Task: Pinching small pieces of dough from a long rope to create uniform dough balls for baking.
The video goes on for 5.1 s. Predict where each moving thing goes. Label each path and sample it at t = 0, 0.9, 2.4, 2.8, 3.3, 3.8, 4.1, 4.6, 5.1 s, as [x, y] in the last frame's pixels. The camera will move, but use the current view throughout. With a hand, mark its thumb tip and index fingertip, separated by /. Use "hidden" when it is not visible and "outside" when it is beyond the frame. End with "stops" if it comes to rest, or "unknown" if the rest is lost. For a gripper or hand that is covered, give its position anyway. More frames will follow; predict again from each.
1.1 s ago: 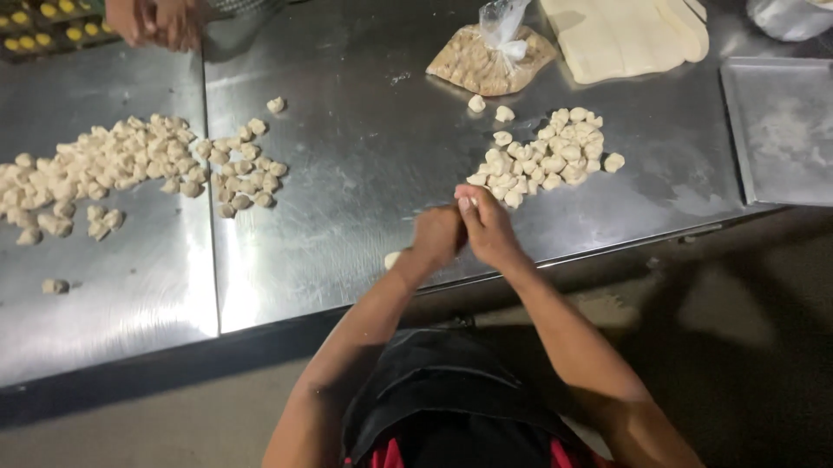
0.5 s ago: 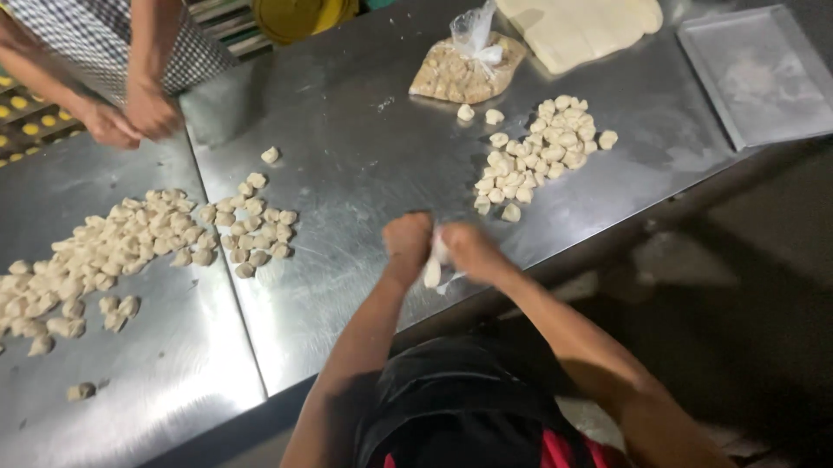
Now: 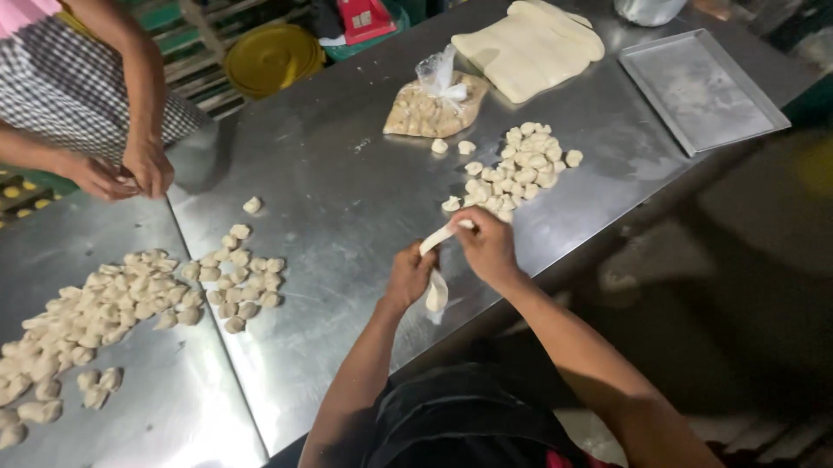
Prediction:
short dough rope: [431, 247] [426, 260] [444, 249] [452, 252] [414, 261] [445, 250] [405, 279] [436, 255] [448, 251]
left hand: [436, 254]/[437, 255] [438, 265]/[431, 260] [437, 257]/[437, 222] [464, 271]/[459, 267] [425, 259]/[411, 250] [453, 255]/[453, 251] [452, 254]/[445, 251] [439, 263]/[433, 231] [456, 269]/[452, 269]
right hand: [446, 234]/[445, 230] [441, 241]/[443, 247] [442, 256]/[439, 235] [459, 237]/[456, 233] [427, 293]/[425, 287] [457, 231]/[456, 221] [457, 231]/[459, 232] [439, 259]/[437, 233] [453, 242]/[452, 245]

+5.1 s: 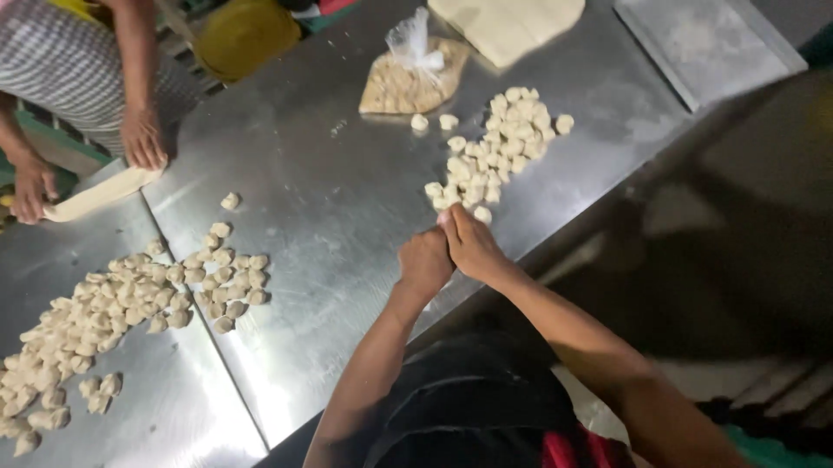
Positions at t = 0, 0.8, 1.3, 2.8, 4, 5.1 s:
left hand: [450, 246]/[446, 245] [430, 243]/[426, 216] [427, 240]/[418, 244] [439, 226]/[426, 226] [411, 267]/[404, 265] [638, 234]/[628, 236]
right hand: [444, 218]/[444, 221] [429, 240]/[426, 222] [440, 217]/[435, 205] [454, 201]/[451, 197] [438, 279]/[435, 276] [635, 240]/[640, 228]

